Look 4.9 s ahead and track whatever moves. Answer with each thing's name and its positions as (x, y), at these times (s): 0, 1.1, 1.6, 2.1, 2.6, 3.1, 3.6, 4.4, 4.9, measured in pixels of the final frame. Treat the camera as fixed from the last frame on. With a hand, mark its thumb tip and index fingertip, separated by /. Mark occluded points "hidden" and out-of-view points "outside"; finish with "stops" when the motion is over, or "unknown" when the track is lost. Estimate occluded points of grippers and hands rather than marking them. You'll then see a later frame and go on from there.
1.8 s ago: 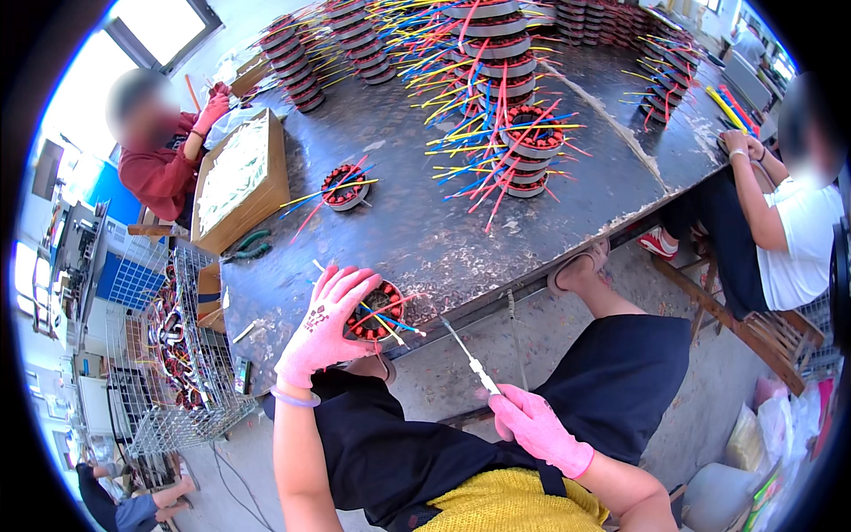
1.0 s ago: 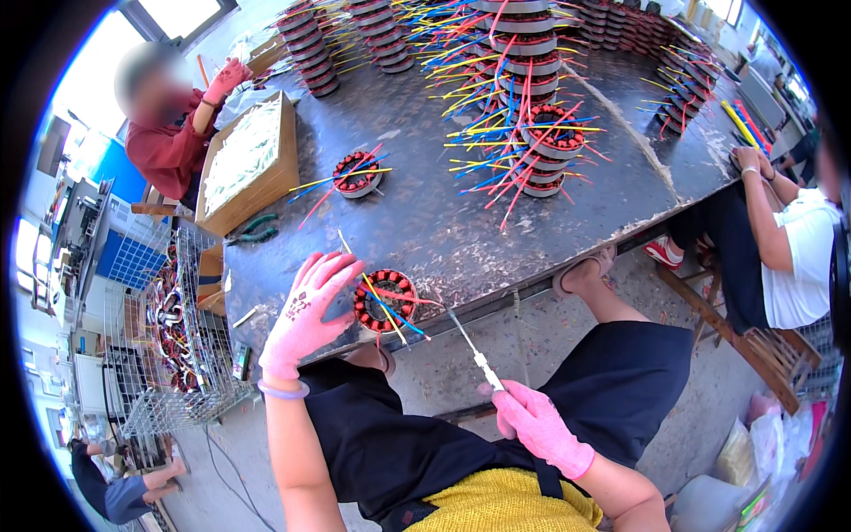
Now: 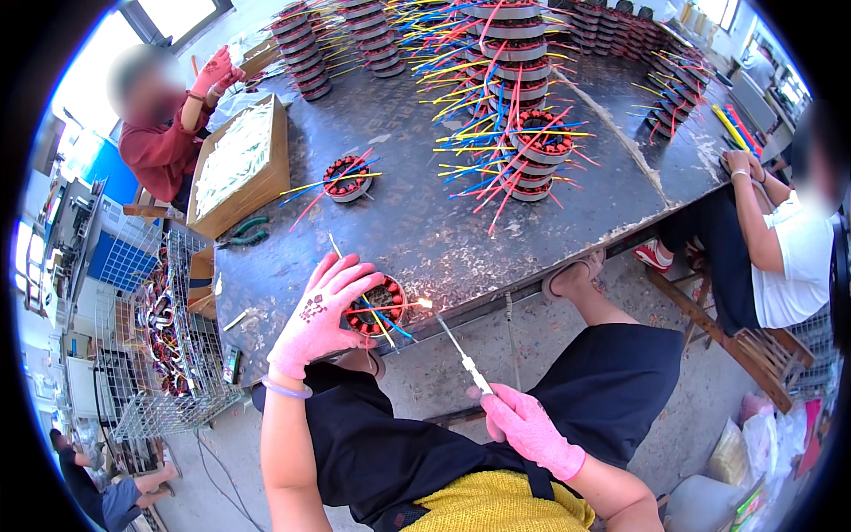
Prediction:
gas torch with white handle: (469, 363) (470, 362) (471, 362) (470, 362) (467, 362) (505, 359) (580, 332) (589, 319) (594, 322)
round motor stator with colored wires: (374, 306) (374, 305) (374, 306) (374, 306) (374, 305) (373, 299) (333, 164) (343, 164) (344, 164)
right hand: (486, 400)/(469, 397) (487, 397)/(470, 397) (488, 396)/(468, 395) (488, 397)/(469, 396) (486, 398)/(468, 395) (520, 396)/(500, 393) (588, 364)/(579, 393) (597, 355)/(592, 385) (599, 357)/(592, 389)

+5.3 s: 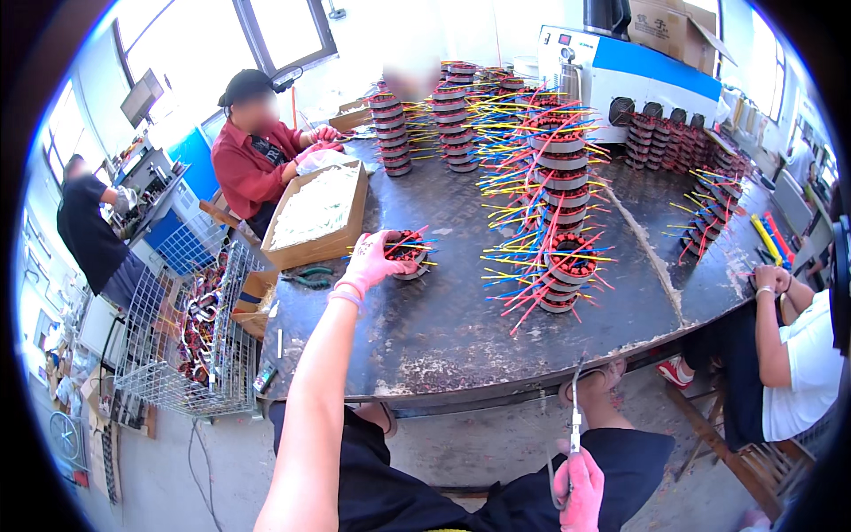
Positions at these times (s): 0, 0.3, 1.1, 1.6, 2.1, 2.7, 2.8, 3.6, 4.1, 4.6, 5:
gas torch with white handle: (576, 418) (582, 421) (586, 419) (595, 413) (618, 416) (617, 421) (617, 420) (473, 448) (473, 445) (467, 449) (461, 447)
round motor stator with colored wires: (570, 259) (570, 259) (570, 259) (570, 259) (566, 257) (578, 286) (579, 286) (394, 357) stops
small white stick: (281, 343) (281, 343) (296, 315) (286, 319) stops
left hand: (413, 269)/(399, 238) (408, 262)/(394, 231) (300, 323)/(296, 316) (560, 337)/(568, 284) (579, 287)/(560, 229) (577, 325)/(576, 257) (579, 325)/(577, 256) (409, 389)/(404, 326) (426, 384)/(405, 323) (401, 388)/(396, 326) (399, 392)/(401, 326)
right hand: (579, 452)/(568, 479) (580, 451)/(564, 463) (584, 453)/(568, 459) (593, 446)/(573, 438) (615, 447)/(593, 439) (613, 453)/(591, 443) (611, 454)/(592, 444) (481, 478)/(470, 472) (479, 475)/(468, 470) (474, 478)/(463, 473) (466, 474)/(455, 472)

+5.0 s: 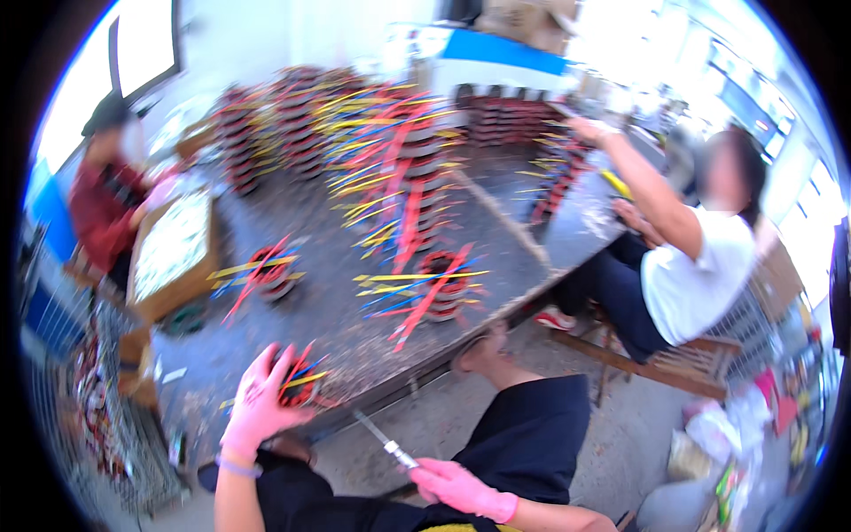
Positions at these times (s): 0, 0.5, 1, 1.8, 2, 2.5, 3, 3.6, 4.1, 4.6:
gas torch with white handle: (392, 448) (389, 440) (394, 444) (395, 449) (393, 448) (412, 432) (412, 431) (425, 423) (447, 419) (443, 414)
left hand: (309, 416)/(288, 349) (304, 419)/(290, 354) (301, 417)/(279, 351) (312, 410)/(289, 347) (310, 410)/(288, 346) (326, 421)/(327, 361) (329, 422)/(327, 361) outside/(444, 523) (467, 522)/(469, 498) outside
right hand: (410, 471)/(399, 474) (402, 464)/(399, 477) (410, 466)/(403, 477) (417, 472)/(405, 472) (415, 472)/(401, 473) (430, 461)/(416, 458) (432, 457)/(415, 456) (447, 455)/(427, 451) (464, 451)/(443, 447) (459, 442)/(446, 449)

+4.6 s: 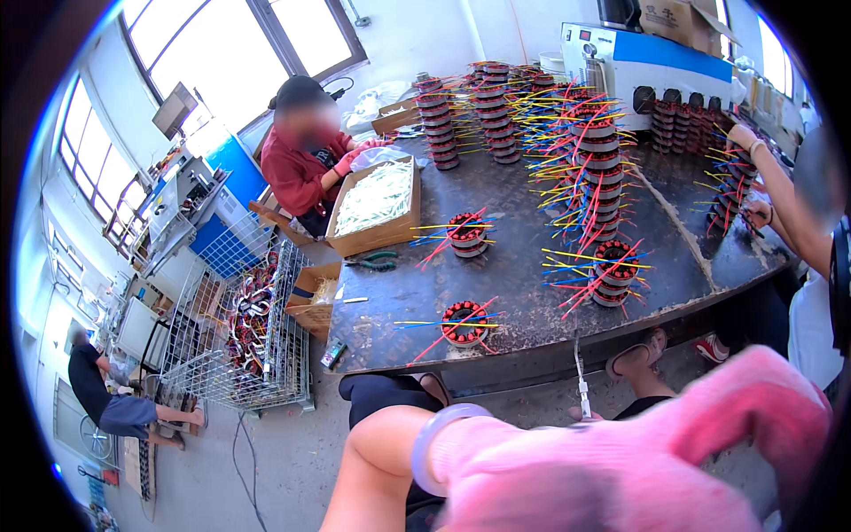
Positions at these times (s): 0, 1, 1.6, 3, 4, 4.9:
gas torch with white handle: (582, 388) (552, 383) (554, 388) (535, 404) (531, 407) (529, 407)
left hand: outside (449, 345)/(456, 322) (466, 360)/(469, 296) (470, 352)/(477, 296) (471, 357)/(486, 300) (470, 354)/(474, 295)
right hand: (585, 419)/(572, 423) (557, 412)/(540, 413) (557, 415)/(541, 411) (541, 431)/(529, 428) stops

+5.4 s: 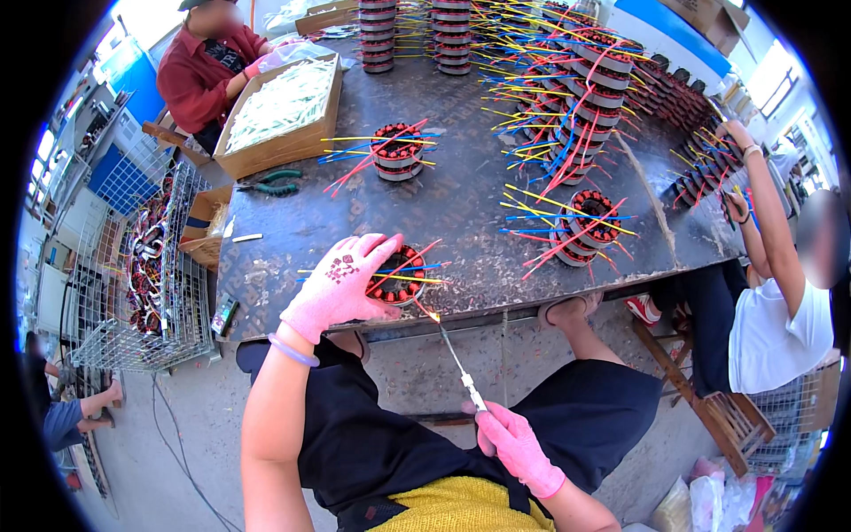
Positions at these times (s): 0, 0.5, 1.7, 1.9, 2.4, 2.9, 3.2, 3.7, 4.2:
round motor stator with colored wires: (395, 274) (396, 274) (397, 274) (392, 275) (378, 274) (374, 272) (372, 274) (395, 273) (398, 273)
left hand: (390, 313)/(399, 236) (392, 312)/(401, 235) (393, 313)/(401, 237) (391, 314)/(398, 238) (371, 315)/(374, 234) (359, 313)/(370, 232) (370, 309)/(368, 234) (395, 318)/(398, 242) (394, 310)/(398, 234)

